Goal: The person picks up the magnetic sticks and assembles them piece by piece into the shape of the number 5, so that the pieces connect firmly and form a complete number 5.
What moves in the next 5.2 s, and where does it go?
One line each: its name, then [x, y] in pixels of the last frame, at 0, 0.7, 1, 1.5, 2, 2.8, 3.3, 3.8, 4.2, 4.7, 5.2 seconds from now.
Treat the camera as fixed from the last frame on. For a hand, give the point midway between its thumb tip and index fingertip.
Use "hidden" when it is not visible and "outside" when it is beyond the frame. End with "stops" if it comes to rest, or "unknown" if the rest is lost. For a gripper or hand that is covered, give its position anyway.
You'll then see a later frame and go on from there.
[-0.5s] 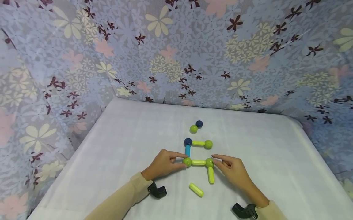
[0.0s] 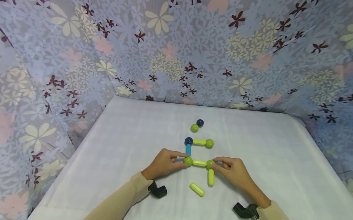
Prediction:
green magnetic ball: [195, 128] [195, 128] [195, 128] [195, 128] [195, 127] [190, 133] [206, 177] [213, 190] stops
left hand: [192, 161] [192, 160] [195, 144] [200, 127] [199, 128] [194, 135] [209, 176] [216, 189] [217, 189] [215, 187] [201, 183]
right hand: [215, 162] [214, 161] [215, 161] [216, 162] [216, 162] [216, 161] [216, 160] [216, 160] [216, 160] [216, 160] [222, 164]

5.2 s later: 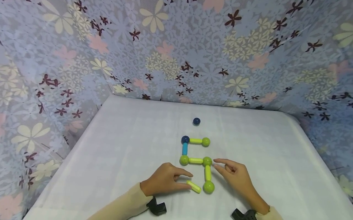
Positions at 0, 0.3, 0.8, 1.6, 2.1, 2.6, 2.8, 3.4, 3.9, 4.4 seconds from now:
left hand: [197, 182] [195, 182] [194, 184] [194, 185] [196, 186] [196, 183] [194, 176] [194, 117] [202, 119] [201, 122]
right hand: [218, 163] [217, 179] [215, 185] stops

